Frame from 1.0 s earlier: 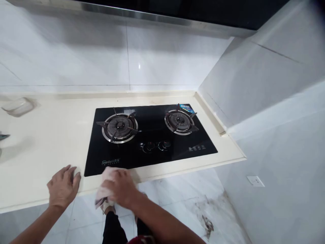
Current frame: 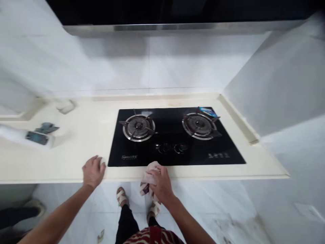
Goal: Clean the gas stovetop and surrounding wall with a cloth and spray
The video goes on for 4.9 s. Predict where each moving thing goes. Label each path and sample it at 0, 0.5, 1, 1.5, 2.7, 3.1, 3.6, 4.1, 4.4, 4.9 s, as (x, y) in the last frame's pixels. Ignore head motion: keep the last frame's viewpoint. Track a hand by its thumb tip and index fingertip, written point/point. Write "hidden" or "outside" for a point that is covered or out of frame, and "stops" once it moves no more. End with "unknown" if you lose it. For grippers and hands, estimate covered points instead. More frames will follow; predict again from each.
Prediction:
pale pink cloth: (151, 178) (169, 151) (144, 156) (145, 154) stops
white spray bottle: (29, 137) (29, 137) (29, 137) (26, 137) (77, 210) (80, 210) (86, 200) (87, 199) (92, 198) (113, 192)
left hand: (103, 163)/(101, 159) (102, 165)/(102, 160) (65, 162)/(55, 159) (31, 138)/(23, 137) (69, 227)/(83, 210) (74, 224)/(86, 209) (81, 213)/(95, 197) (83, 212)/(100, 193) (87, 212)/(103, 194) (108, 207)/(121, 191)
right hand: (155, 181)/(151, 170) (167, 155)/(180, 147) (138, 160)/(145, 155) (142, 158)/(148, 154) (82, 212)/(101, 188) (84, 198)/(99, 190) unknown

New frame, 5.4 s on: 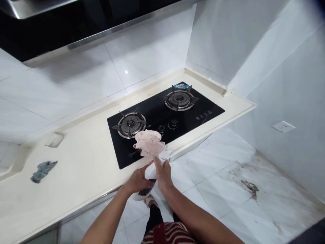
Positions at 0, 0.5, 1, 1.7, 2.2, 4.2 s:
white spray bottle: (148, 175) (146, 178) (138, 186) (104, 222) (102, 228) (187, 146)
left hand: (151, 185)/(154, 165) (147, 188)/(151, 173) (141, 196)/(144, 178) (109, 233)/(113, 216) (109, 236)/(113, 213) unknown
right hand: (155, 157)/(155, 160) (150, 160)/(152, 160) (142, 167)/(145, 169) (101, 208)/(110, 196) (100, 210)/(107, 206) (195, 124)/(194, 129)

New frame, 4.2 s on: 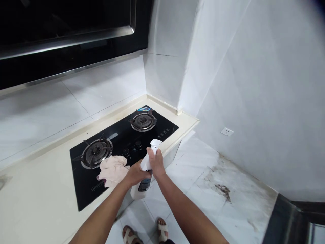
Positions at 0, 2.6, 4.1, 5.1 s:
white spray bottle: (145, 170) (161, 151) (185, 126) (175, 137)
right hand: (149, 147)/(151, 152) (165, 133)/(169, 135) (187, 112)/(187, 116) (177, 124)/(175, 128)

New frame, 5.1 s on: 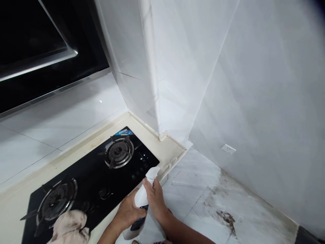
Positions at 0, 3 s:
white spray bottle: (140, 203) (144, 171)
right hand: (145, 179)/(145, 180) (140, 151)/(145, 148)

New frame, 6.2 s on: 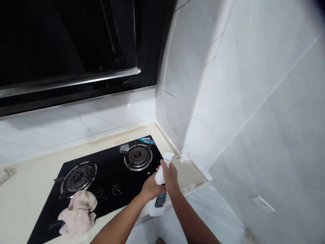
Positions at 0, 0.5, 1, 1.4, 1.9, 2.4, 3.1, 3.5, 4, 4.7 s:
pale pink cloth: (79, 213) (79, 213) (79, 213) (79, 219) (86, 216) (83, 215) outside (4, 231) (32, 203) (52, 182)
white spray bottle: (160, 185) (120, 202) outside outside outside outside stops
right hand: (162, 161)/(161, 163) (134, 186)/(134, 183) (76, 238)/(82, 231) (81, 229)/(86, 211) (86, 226)/(90, 205) (86, 213)/(91, 203) (40, 215)/(49, 209) (28, 218)/(30, 212) (69, 220)/(76, 213) (78, 210)/(84, 206)

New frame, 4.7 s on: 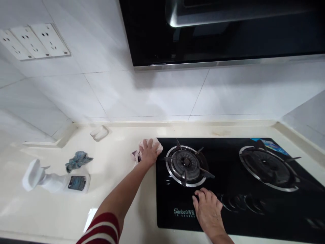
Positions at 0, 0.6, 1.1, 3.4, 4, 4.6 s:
pale pink cloth: (148, 150) (164, 144) (168, 138) (124, 243) (145, 147) (132, 240)
left hand: (160, 151)/(159, 144) (174, 149)/(172, 139) (176, 141)/(174, 134) outside/(129, 234) (153, 143)/(150, 137) outside/(145, 232)
right hand: (195, 198)/(195, 194) (195, 197)/(195, 194) (195, 196)/(196, 193) (196, 202)/(198, 199) stops

